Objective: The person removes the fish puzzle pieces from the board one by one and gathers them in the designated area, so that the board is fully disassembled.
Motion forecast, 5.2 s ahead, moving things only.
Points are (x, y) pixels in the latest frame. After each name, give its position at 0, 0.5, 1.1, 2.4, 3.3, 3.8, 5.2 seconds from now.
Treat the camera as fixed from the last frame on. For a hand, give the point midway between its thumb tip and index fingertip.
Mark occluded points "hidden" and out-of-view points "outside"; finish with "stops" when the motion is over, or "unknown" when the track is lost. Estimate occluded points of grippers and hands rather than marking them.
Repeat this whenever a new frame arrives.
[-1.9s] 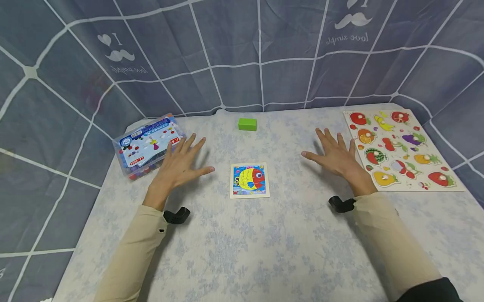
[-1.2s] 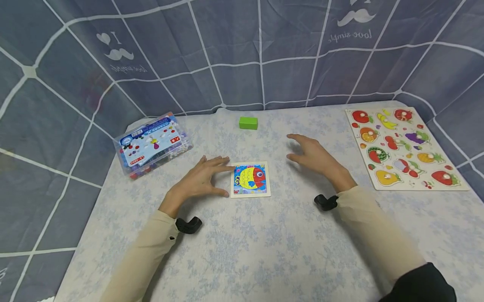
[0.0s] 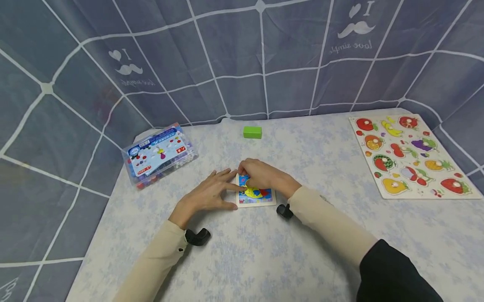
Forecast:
blue and yellow corner puzzle piece: (244, 180) (243, 180) (243, 182) (244, 179) (243, 179) (243, 178) (274, 173)
right hand: (240, 179) (240, 180) (240, 181) (240, 178) (240, 178) (240, 179) (270, 168)

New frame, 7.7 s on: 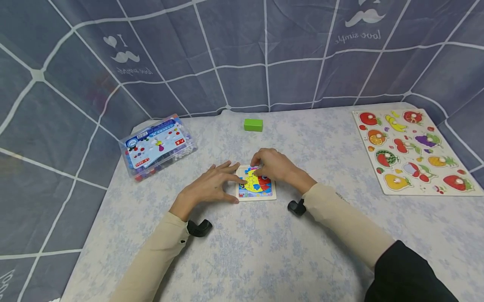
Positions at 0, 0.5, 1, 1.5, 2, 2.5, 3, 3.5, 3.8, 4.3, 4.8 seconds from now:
yellow fish-back edge puzzle piece: (253, 173) (253, 173) (266, 173) (297, 169) (301, 169) stops
right hand: (250, 170) (250, 170) (264, 167) (295, 164) (298, 165) (299, 165) (280, 162) (258, 167) stops

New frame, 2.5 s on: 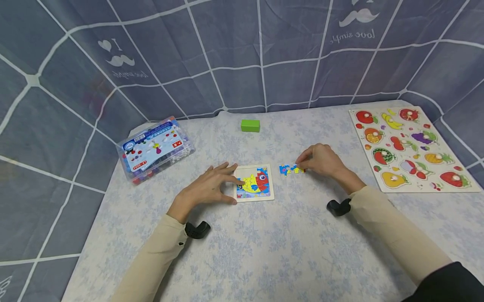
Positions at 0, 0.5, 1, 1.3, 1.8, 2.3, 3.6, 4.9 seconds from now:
red and blue fish-eye puzzle piece: (263, 174) (263, 174) (263, 174) (263, 174) (263, 175) (262, 175) (280, 168) (314, 167)
right hand: (296, 165) (277, 162) (255, 168) (255, 168) (254, 167) (257, 167) (276, 165) (311, 164)

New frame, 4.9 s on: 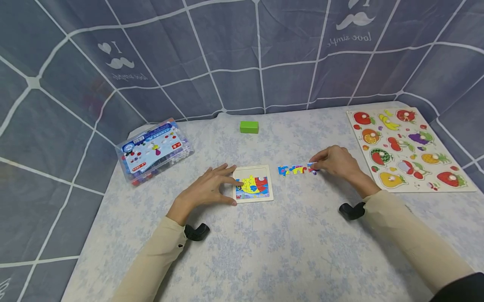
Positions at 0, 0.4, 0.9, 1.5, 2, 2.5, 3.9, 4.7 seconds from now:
blue and yellow fish-tail puzzle piece: (240, 186) (240, 186) (240, 186) (240, 186) (240, 186) (240, 186) (241, 183) (279, 181)
right hand: (310, 165) (311, 165) (308, 157) (260, 172) (241, 182) (240, 183) (239, 181) (277, 180)

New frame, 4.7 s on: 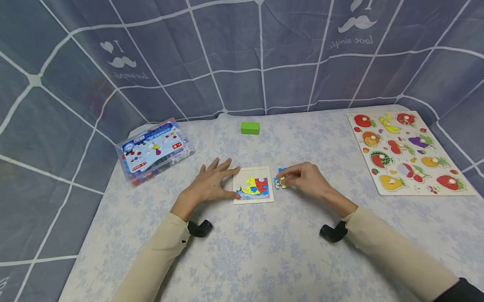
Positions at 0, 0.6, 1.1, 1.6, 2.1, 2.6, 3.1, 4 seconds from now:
right hand: (278, 182) (285, 183) (285, 184) (284, 181) (254, 181) (252, 184) stops

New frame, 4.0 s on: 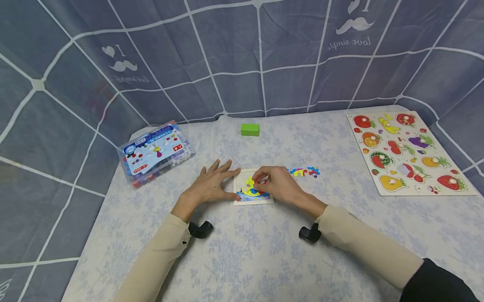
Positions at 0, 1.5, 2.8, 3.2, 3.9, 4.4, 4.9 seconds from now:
yellow fish-body puzzle piece: (252, 185) (301, 181) stops
red fish-mouth puzzle piece: (263, 185) (263, 185) (263, 185) (263, 185) (263, 187) (263, 186) (272, 181)
right hand: (251, 185) (302, 181) (287, 178) (264, 184) (263, 189) (262, 188) (274, 179)

